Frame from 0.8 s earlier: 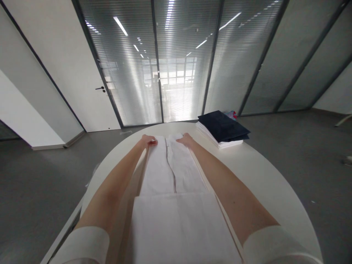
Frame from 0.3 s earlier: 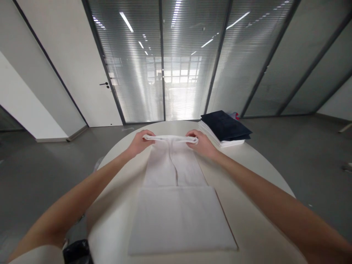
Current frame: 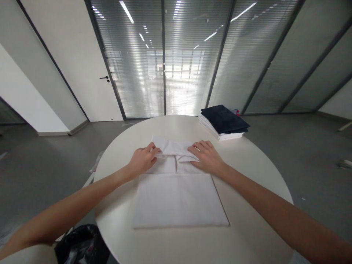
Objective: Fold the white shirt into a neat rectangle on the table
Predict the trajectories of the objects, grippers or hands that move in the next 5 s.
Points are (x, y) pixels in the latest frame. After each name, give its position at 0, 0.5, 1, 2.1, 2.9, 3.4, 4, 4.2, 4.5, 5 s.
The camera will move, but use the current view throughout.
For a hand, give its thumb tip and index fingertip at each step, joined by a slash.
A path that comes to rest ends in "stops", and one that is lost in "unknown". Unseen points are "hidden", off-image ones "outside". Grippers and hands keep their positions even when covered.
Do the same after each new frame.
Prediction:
white shirt: (179, 185) (178, 184) (178, 185) (178, 185) (176, 171) (175, 181) (175, 181) (173, 181) stops
left hand: (153, 156)/(159, 151) (154, 159)/(157, 154) (165, 141)/(162, 144) (159, 146)/(156, 141) (153, 146)/(156, 140) (148, 194)/(158, 185) (152, 200)/(160, 182) (152, 200)/(158, 179) (149, 201)/(159, 191) (152, 189)/(156, 182)
right hand: (190, 160)/(188, 151) (191, 160)/(189, 156) (184, 143)/(183, 146) (184, 146)/(188, 142) (195, 143)/(197, 139) (204, 195)/(199, 196) (199, 209)/(196, 194) (197, 206)/(190, 184) (197, 204)/(187, 185) (192, 194)/(183, 177)

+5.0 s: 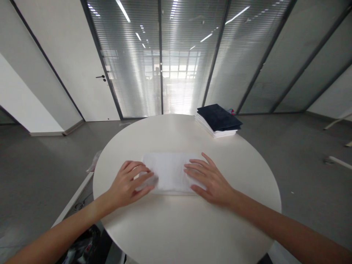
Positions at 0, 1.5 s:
white shirt: (171, 173) (180, 174)
left hand: (152, 180)/(156, 173) (164, 182)/(175, 181)
right hand: (189, 183)/(181, 169) (190, 159)/(193, 160)

